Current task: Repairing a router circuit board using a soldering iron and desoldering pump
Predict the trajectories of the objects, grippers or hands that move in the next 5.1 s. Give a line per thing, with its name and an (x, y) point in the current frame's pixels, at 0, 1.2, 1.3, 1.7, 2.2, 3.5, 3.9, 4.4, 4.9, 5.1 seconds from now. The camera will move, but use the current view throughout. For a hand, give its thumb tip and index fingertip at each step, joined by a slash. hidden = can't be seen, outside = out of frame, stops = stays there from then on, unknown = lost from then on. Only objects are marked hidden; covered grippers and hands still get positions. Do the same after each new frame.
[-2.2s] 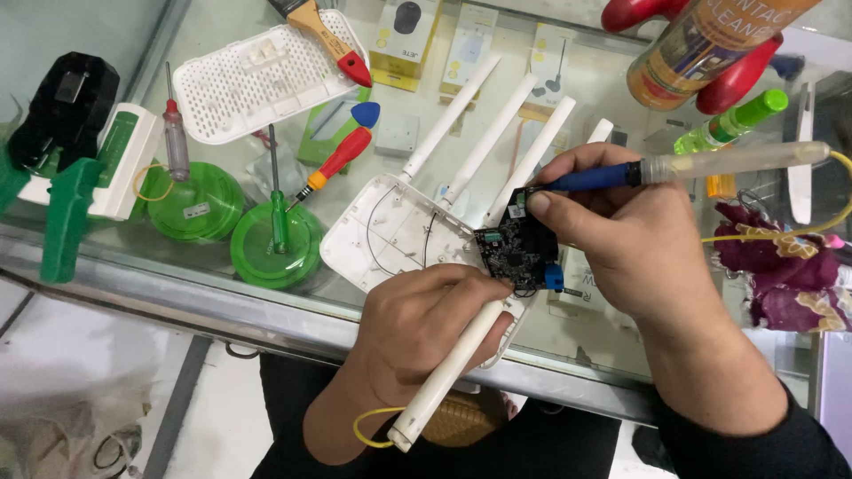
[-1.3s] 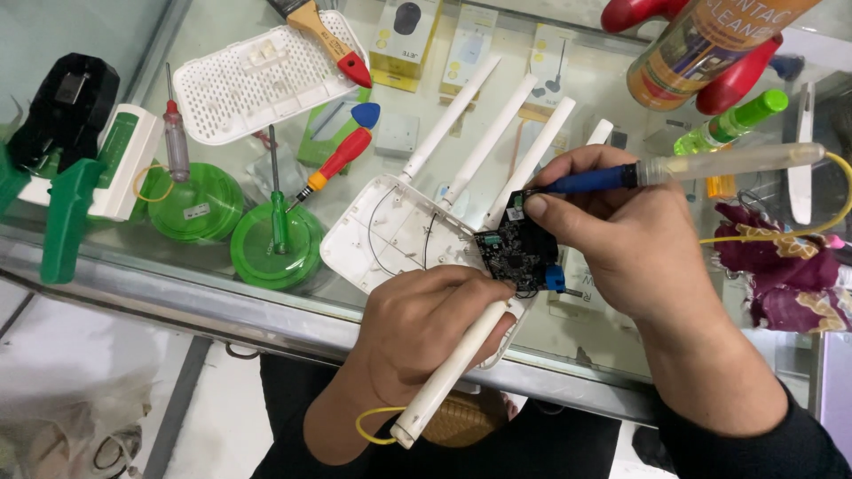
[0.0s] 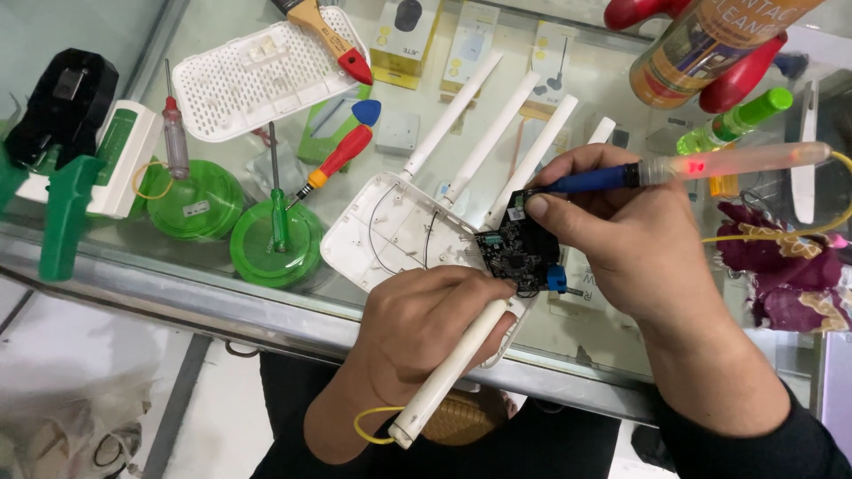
white pen probe with yellow wire: (450, 370) (448, 369) (447, 369) (448, 367) (448, 369) (447, 367) (446, 365) (446, 365) (410, 366) (397, 376)
left hand: (509, 311)/(506, 287) (508, 315)/(503, 285) (507, 314)/(503, 284) (508, 310)/(502, 284) (506, 312)/(501, 286) (503, 309)/(500, 282) (503, 309)/(500, 282) (503, 311)/(502, 283) (473, 302)/(457, 282) (452, 292)/(455, 252)

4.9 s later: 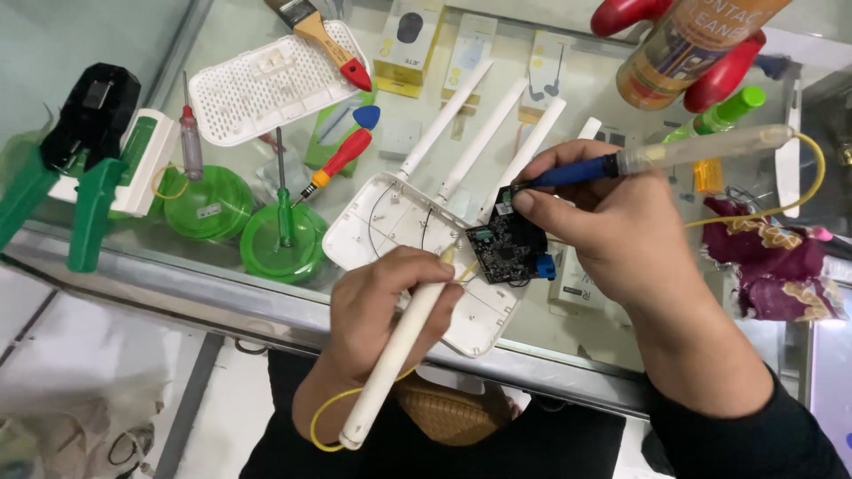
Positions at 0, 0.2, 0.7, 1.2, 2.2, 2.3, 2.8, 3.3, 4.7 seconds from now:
white pen probe with yellow wire: (398, 349) (383, 355) (412, 314) (428, 323) (429, 323) (429, 323) (429, 323) (430, 333) (432, 332)
left hand: (458, 290)/(441, 270) (434, 277)/(436, 241) (503, 297)/(502, 290) (502, 286)/(500, 277) stops

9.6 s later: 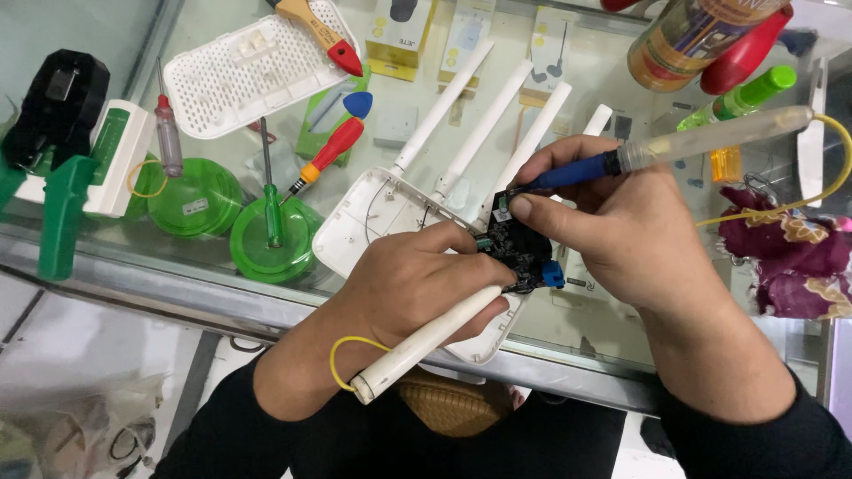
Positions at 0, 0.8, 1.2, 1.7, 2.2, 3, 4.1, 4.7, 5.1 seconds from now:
black router circuit board: (518, 247) (517, 249) (516, 246) (517, 247) (518, 247) (517, 245) (523, 224) (514, 224) (514, 224)
blue and clear pen probe with red light: (655, 152) (654, 153) (654, 153) (656, 155) (656, 153) (656, 153) (699, 155) (693, 189) (690, 192)
white pen probe with yellow wire: (429, 341) (429, 340) (428, 348) (434, 347) (434, 346) (435, 344) (441, 360) (451, 355) (449, 357)
left hand: (503, 299)/(510, 276) (502, 303)/(508, 279) (506, 293)/(510, 278) (507, 288)/(514, 275) (505, 286)/(514, 274) (507, 287)/(516, 272) (517, 292)/(517, 270) (522, 280)/(522, 264) (517, 279)/(521, 265)
right hand: (517, 209)/(529, 183) (518, 206)/(526, 186) (516, 207)/(528, 185) (515, 209)/(526, 184) (516, 207)/(526, 185) (517, 208)/(527, 183) (538, 173)/(557, 156) (524, 192)/(547, 171) (523, 193)/(548, 173)

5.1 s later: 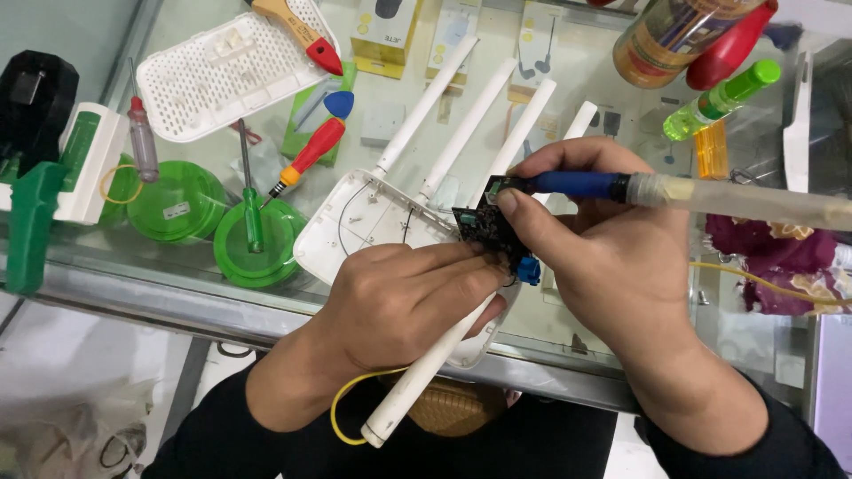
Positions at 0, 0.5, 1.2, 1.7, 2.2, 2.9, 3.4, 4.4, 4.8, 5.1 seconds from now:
black router circuit board: (495, 228) (495, 228) (495, 229) (511, 219) (531, 203) (511, 220) (503, 228) (498, 231) stops
blue and clear pen probe with red light: (672, 193) (676, 193) (677, 194) (690, 130) (713, 113) (675, 123) (652, 130) (640, 139) stops
white pen probe with yellow wire: (430, 366) (430, 362) (428, 360) (375, 362) (333, 311) (401, 376) (405, 374) (424, 351) stops
left hand: (499, 284)/(503, 270) (501, 281)/(506, 266) (503, 287)/(506, 262) (461, 290)/(457, 254) (380, 225)/(361, 200) (474, 301)/(479, 282) (486, 309)/(486, 290) (489, 292)/(492, 270) stops
right hand: (504, 195)/(530, 175) (503, 196)/(527, 174) (505, 196)/(526, 175) (542, 162)/(558, 138) (578, 129)/(597, 111) (544, 159)/(559, 136) (525, 167)/(540, 149) (509, 182)/(522, 159) stops

